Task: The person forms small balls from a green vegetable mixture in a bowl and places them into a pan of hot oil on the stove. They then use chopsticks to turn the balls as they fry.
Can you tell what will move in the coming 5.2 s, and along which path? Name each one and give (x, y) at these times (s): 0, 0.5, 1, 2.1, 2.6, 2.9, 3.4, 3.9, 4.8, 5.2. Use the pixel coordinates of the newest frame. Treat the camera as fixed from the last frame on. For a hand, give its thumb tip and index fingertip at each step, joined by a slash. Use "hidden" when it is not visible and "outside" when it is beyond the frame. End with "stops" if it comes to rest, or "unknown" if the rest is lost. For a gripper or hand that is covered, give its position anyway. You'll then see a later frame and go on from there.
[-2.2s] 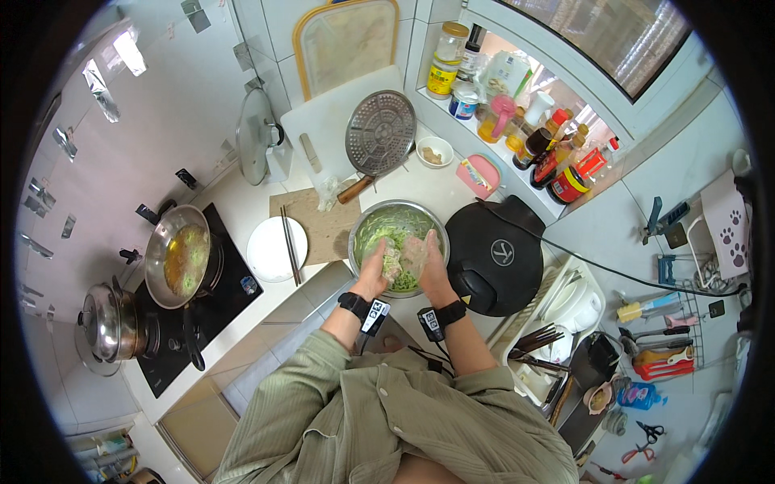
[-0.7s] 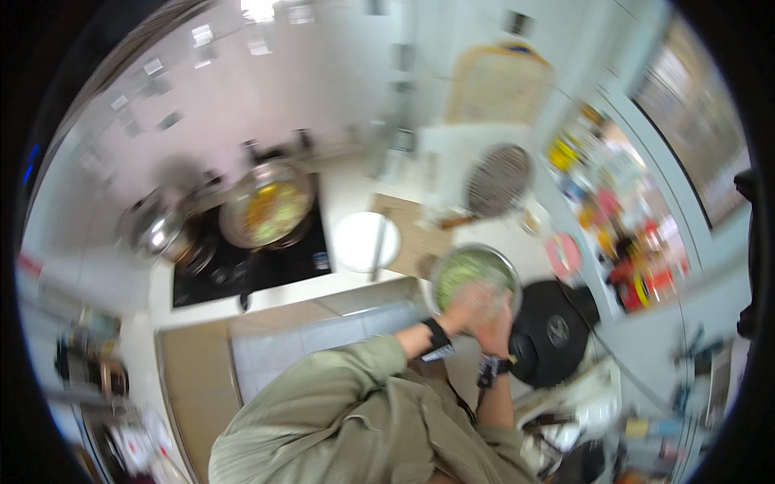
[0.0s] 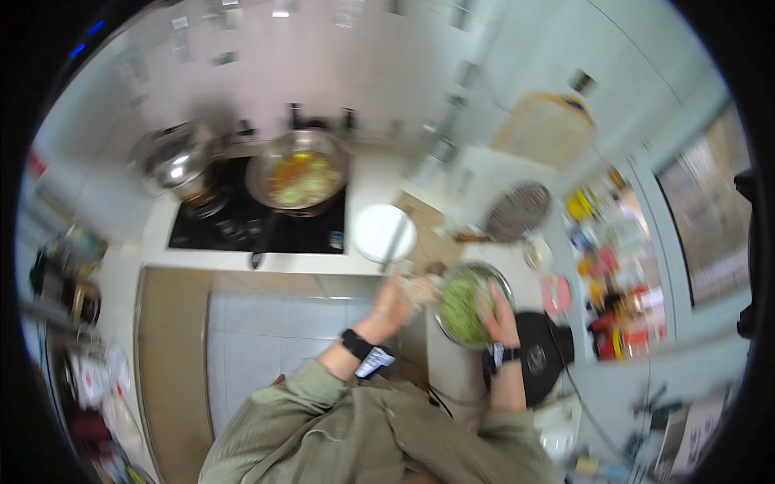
green vegetable ball: (419, 292) (463, 303) (486, 303) (316, 151) (314, 166) (302, 166) (302, 166) (302, 166) (302, 166) hidden
left hand: (398, 264)/(430, 277) (457, 283)/(472, 288) (491, 273)/(496, 274) (192, 304)/(210, 288) (177, 372)/(182, 357) (168, 335)/(176, 319) (308, 238)/(329, 233) (425, 273)/(443, 278) (421, 274)/(437, 277) (442, 283)/(456, 290)
right hand: (497, 287)/(487, 284) (502, 296)/(487, 282) (504, 304)/(492, 293) (309, 144)/(313, 143) (307, 168)/(315, 162) (309, 128)/(315, 127) (498, 239)/(495, 236) (455, 310)/(469, 302) (471, 314)/(474, 317) (473, 318)/(481, 323)

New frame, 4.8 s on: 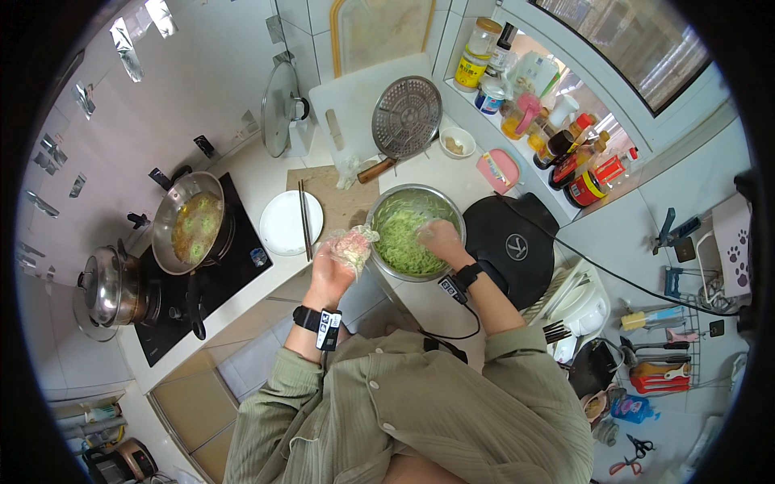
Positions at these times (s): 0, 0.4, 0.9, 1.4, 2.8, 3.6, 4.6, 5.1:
green vegetable ball: hidden (433, 247) (414, 245) (420, 239) (405, 248) (418, 236) (424, 244) (399, 237)
left hand: (337, 237)/(354, 230) (367, 229)/(386, 227) (412, 223)/(425, 227) (403, 209)/(420, 218) (406, 220)/(415, 227) (382, 194)/(403, 208) (429, 214)/(425, 217) (389, 208)/(403, 220)
right hand: (420, 238)/(426, 239) (425, 241)/(436, 240) (416, 239)/(416, 237) (438, 222)/(419, 218) (445, 238)/(443, 233) (425, 218)/(414, 218) (437, 227)/(421, 222) (435, 216)/(421, 217)

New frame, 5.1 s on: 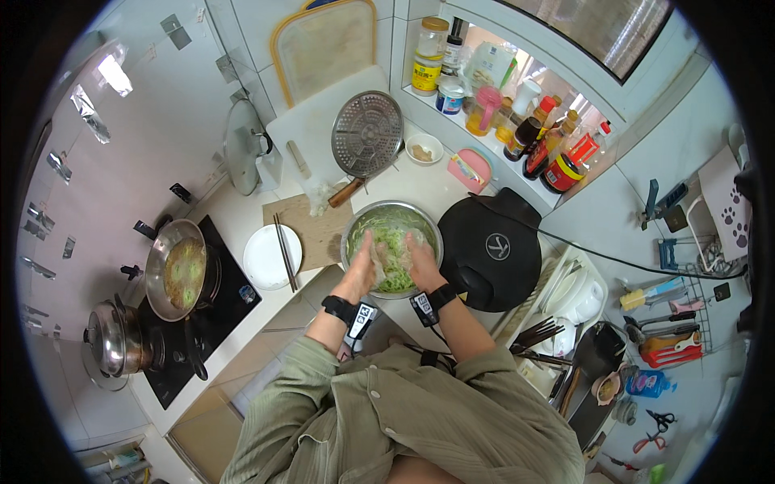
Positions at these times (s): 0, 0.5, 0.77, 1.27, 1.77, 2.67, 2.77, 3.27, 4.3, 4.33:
green vegetable ball: (380, 257) (391, 261) (397, 263) (405, 257) (413, 254) (408, 258) (404, 256) (406, 248) (300, 234) (275, 235)
left hand: (366, 231)/(383, 238) (380, 241)/(394, 246) (392, 235)/(394, 244) (358, 217)/(375, 223) (365, 238)/(382, 239) (405, 231)/(402, 239) (392, 220)/(396, 233) (353, 234)/(373, 237) (279, 281)/(290, 274) (269, 290)/(278, 281)
right hand: (413, 230)/(400, 233) (429, 231)/(407, 233) (426, 240)/(396, 241) (414, 237)/(398, 236) (423, 235)/(404, 233) (419, 242)/(397, 239) (416, 243)/(398, 239) (404, 240)/(404, 231) (331, 195)/(319, 202) (311, 195)/(300, 202)

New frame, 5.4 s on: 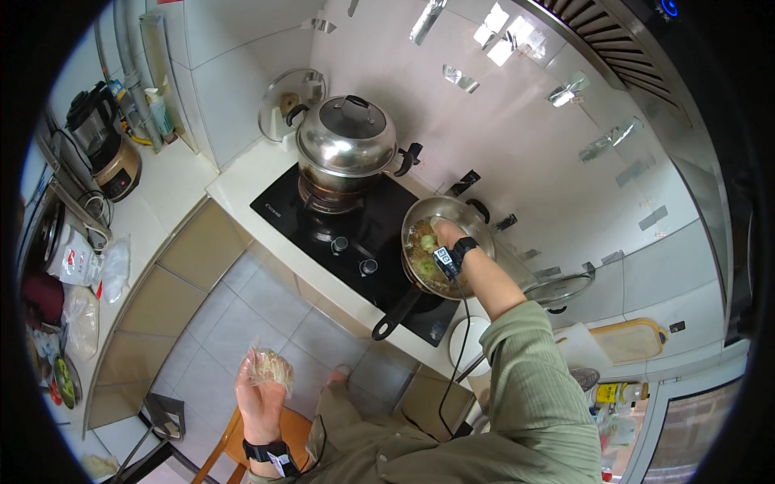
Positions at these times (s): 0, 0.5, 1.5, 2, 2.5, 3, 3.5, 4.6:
green vegetable ball: (434, 235) (419, 246) stops
left hand: (248, 354)/(257, 348) (391, 327)/(402, 326) (511, 424)/(507, 428) (504, 411)/(508, 417) (509, 439)/(503, 439) (518, 449)/(511, 449) (524, 414)/(517, 419) (508, 417)/(516, 409)
right hand: (431, 236)/(431, 227) (519, 251)/(508, 241) (513, 446)/(513, 439) (508, 449)/(513, 450) (513, 453)/(513, 455) (510, 459)/(520, 461) (515, 445)/(514, 445) (504, 430)/(506, 424)

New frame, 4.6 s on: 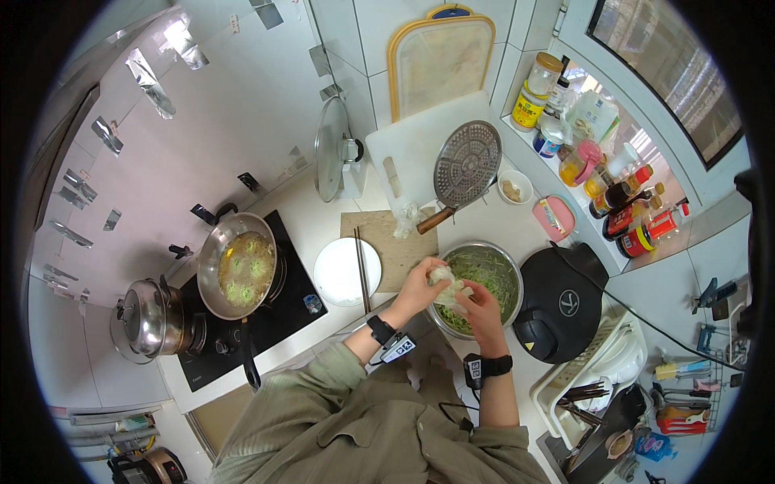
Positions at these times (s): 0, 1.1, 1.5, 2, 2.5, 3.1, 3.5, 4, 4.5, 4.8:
pair of dark chopsticks: (362, 270) (361, 270) (344, 263) (247, 299) (250, 298) (243, 248) (265, 232) (246, 243) (238, 256) (241, 275)
left hand: (447, 277)/(446, 260) (325, 346)/(333, 337) (297, 409)/(301, 399) (262, 438)/(263, 429) (270, 458)/(269, 450) (279, 460)/(278, 453) (282, 466)/(281, 458) stops
right hand: (457, 293)/(459, 281) (370, 273)/(365, 273) (354, 255)/(352, 257) (265, 285)/(263, 279) (271, 294)/(269, 288) (250, 233)/(256, 232) (267, 207)/(273, 216) (247, 214)/(255, 223) (235, 233)/(243, 237) (243, 262)/(248, 259)

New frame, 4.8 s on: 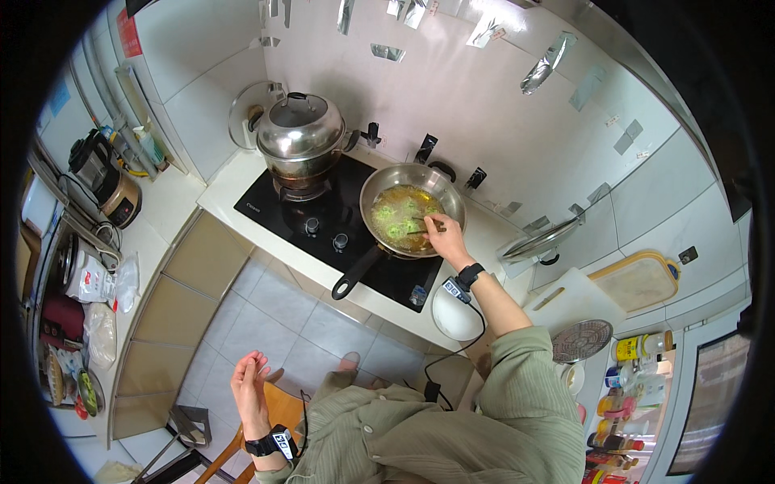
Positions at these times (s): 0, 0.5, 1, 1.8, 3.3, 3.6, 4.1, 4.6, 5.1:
pair of dark chopsticks: (427, 225) (474, 229) (462, 223) (424, 212) (450, 223) (449, 220) (443, 223) (438, 220) (453, 213)
green vegetable ball: (409, 227) (421, 231) (427, 234) stops
right hand: (429, 217)/(429, 218) (489, 221)/(480, 225) (471, 212)/(466, 216) (426, 213)/(425, 210) (466, 217)/(460, 220) (465, 213)/(459, 214) (463, 212)/(457, 217) (454, 207)/(448, 211) (458, 207)/(457, 207)

